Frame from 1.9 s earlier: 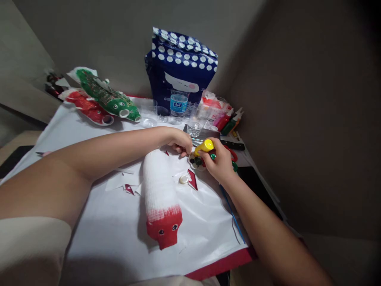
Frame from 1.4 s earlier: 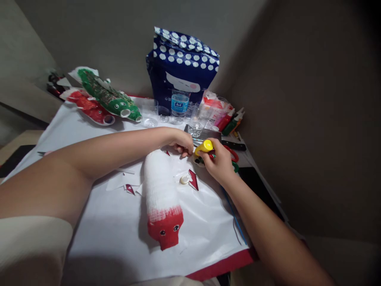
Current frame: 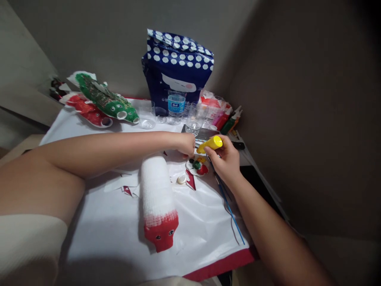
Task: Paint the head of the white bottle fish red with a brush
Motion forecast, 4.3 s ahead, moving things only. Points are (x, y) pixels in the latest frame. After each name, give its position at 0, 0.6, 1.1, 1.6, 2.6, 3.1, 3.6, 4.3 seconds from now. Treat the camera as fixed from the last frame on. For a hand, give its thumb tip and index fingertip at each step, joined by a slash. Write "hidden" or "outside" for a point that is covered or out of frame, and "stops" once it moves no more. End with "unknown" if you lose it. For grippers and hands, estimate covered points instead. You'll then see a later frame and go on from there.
yellow paint squeeze bottle: (210, 145) (207, 147) (201, 147) (201, 147) (206, 145) (209, 143) (206, 144) (204, 145)
right hand: (205, 148)/(210, 140) (201, 151)/(208, 143) (197, 152)/(201, 145) (199, 150)/(202, 143) (201, 149)/(203, 142) (202, 148)/(205, 140) (201, 149)/(204, 141) (200, 150)/(203, 143)

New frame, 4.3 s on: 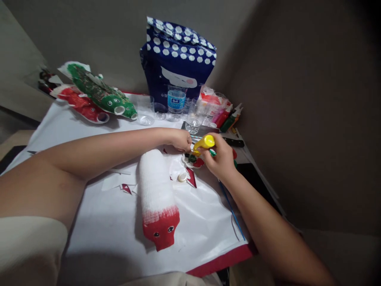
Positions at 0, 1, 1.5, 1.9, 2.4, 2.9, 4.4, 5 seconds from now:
right hand: (201, 148)/(203, 141) (200, 148)/(204, 141) (201, 146)/(205, 139) (201, 148)/(203, 141) (200, 148)/(204, 140) (203, 145)/(208, 138) (208, 147)/(211, 142) (209, 141)/(214, 140)

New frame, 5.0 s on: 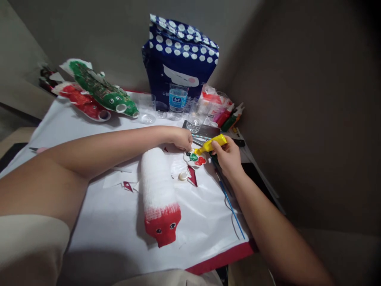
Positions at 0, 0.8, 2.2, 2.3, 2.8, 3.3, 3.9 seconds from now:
yellow paint squeeze bottle: (213, 143) (221, 136) (177, 135) (180, 140) (188, 153) (193, 147) (189, 156)
small translucent bottle cap: (183, 176) (183, 176) (202, 149) (211, 147) (210, 155) (211, 147) (204, 157)
left hand: (192, 153)/(188, 151) (203, 145)/(198, 134) (188, 151)/(171, 150) (188, 155)/(175, 152) (186, 162)/(183, 158) (191, 158)/(188, 153) (195, 171)/(181, 165)
right hand: (211, 139)/(215, 139) (226, 127)/(217, 136) (202, 156)/(200, 150) (212, 152)/(211, 143) (219, 160)/(212, 157) (209, 157)/(209, 149) (201, 164)/(200, 155)

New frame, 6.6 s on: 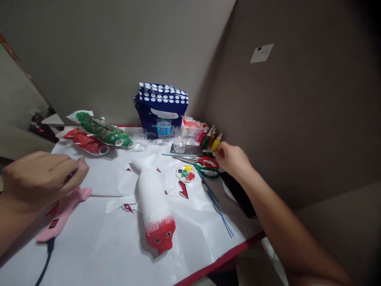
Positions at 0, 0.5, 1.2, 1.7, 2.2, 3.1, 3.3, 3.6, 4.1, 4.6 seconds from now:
thin blue paintbrush: (217, 210) (217, 210) (217, 207) (189, 222) (213, 254) (226, 189) (226, 197) (238, 205) (210, 164) (205, 167)
right hand: (215, 157)/(218, 156) (217, 198)/(217, 198) (211, 191)/(211, 187) (212, 250)/(197, 253) (203, 269)/(197, 276) (210, 195)/(209, 191) (209, 205)/(207, 200) (233, 203)/(216, 190) (201, 160)/(199, 167) (199, 166)/(197, 174)

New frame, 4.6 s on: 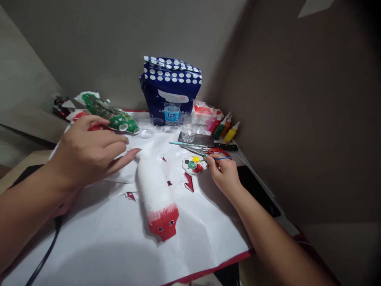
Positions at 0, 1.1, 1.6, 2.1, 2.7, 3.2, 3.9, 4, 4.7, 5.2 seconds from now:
left hand: (134, 148)/(121, 153) (142, 135)/(134, 144) (187, 177)/(198, 148) (191, 174)/(191, 156) (195, 174)/(192, 158) (194, 175)/(190, 161) (195, 176)/(189, 162) stops

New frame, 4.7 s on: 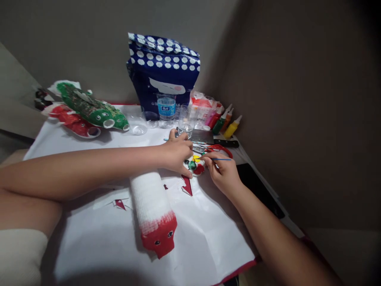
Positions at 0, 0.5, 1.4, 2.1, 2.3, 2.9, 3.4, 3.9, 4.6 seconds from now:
thin blue paintbrush: (214, 159) (220, 159) (219, 157) (227, 155) (217, 157) stops
left hand: (192, 177)/(184, 164) (192, 176)/(184, 164) (191, 176)/(186, 163) (191, 176)/(188, 162) (191, 176)/(187, 163) (192, 176)/(192, 161) stops
right hand: (205, 156)/(201, 162) (208, 156)/(203, 162) (208, 155)/(206, 163) (214, 154)/(210, 160) (209, 155)/(206, 162) stops

